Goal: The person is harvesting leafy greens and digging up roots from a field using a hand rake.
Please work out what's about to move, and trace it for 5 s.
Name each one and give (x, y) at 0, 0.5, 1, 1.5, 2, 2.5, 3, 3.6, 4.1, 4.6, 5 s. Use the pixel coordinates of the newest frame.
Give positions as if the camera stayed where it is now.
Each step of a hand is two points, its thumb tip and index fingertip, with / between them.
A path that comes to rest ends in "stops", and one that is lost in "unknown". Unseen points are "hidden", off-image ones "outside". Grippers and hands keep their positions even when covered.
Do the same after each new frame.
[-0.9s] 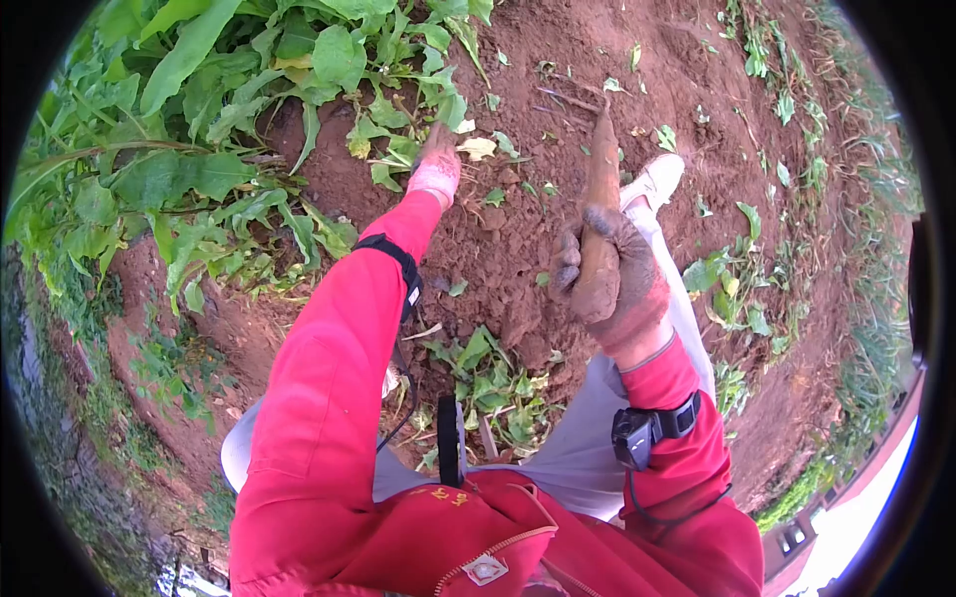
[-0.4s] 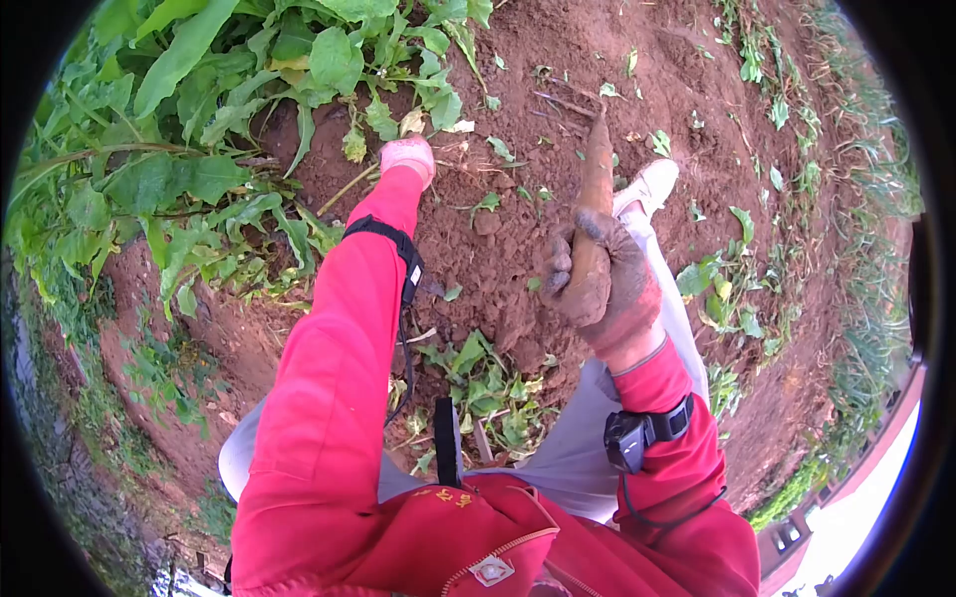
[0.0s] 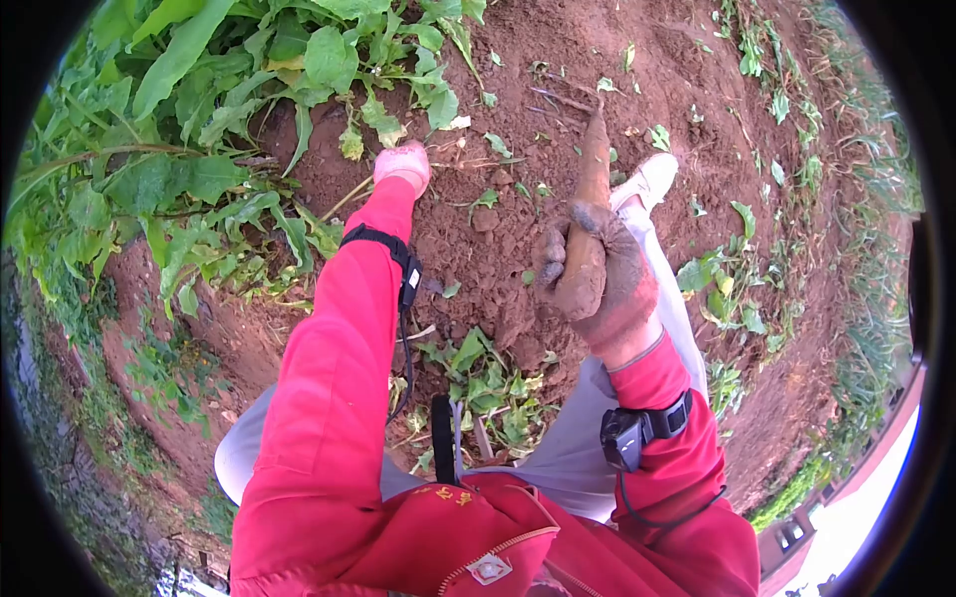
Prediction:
wooden-handled hand rake: (592, 194) (591, 198) (585, 195) (582, 195) (588, 198) (583, 204) (584, 203) (581, 201) (583, 200) (579, 196) (570, 198)
bunch of pulled roots and stalks: (415, 164) (396, 241) (365, 217) (475, 276) (432, 283) (519, 269) (463, 313) (348, 237) (336, 238) (354, 244) (399, 256)
left hand: (416, 166)/(410, 159) (397, 260)/(386, 244) (359, 255)/(353, 244) (462, 291)/(462, 267) (432, 306)/(413, 283) (507, 264)/(509, 241) (449, 341)/(451, 321) (350, 268)/(335, 256) (344, 273)/(345, 269) (361, 276)/(345, 263) (371, 266)/(369, 259)
right hand: (589, 208)/(568, 218) (584, 208)/(566, 222) (576, 201)/(562, 204) (572, 201)/(561, 202) (575, 203)/(568, 209) (575, 205)/(568, 212) (570, 204)/(565, 209) (567, 201)/(561, 202) stops

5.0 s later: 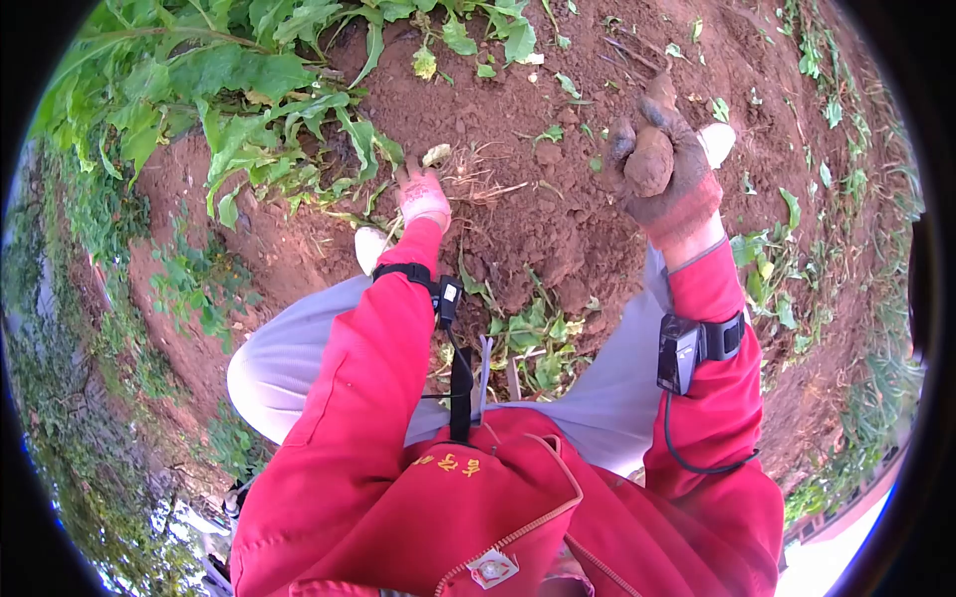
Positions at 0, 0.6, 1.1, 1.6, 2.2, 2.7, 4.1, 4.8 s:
wooden-handled hand rake: (657, 109) (645, 102) (650, 104) (657, 111) (658, 110) (659, 110) (664, 110) (661, 151)
bunch of pulled roots and stalks: (460, 176) (413, 161) (418, 190) (525, 248) (518, 241) (446, 167) (555, 210) (285, 148)
left hand: (430, 182)/(429, 176) (396, 183)/(392, 179) (416, 218)/(405, 215) (498, 257)/(499, 243) (490, 243)/(488, 234) (439, 198)/(426, 199) (537, 205)/(539, 194) (249, 197)/(244, 153)
right hand: (649, 107)/(645, 115) (639, 104)/(632, 111) (646, 105)/(631, 111) (645, 109)/(639, 113) (646, 107)/(638, 108) (653, 106)/(636, 105) (655, 107)/(639, 109) (636, 148)/(624, 149)

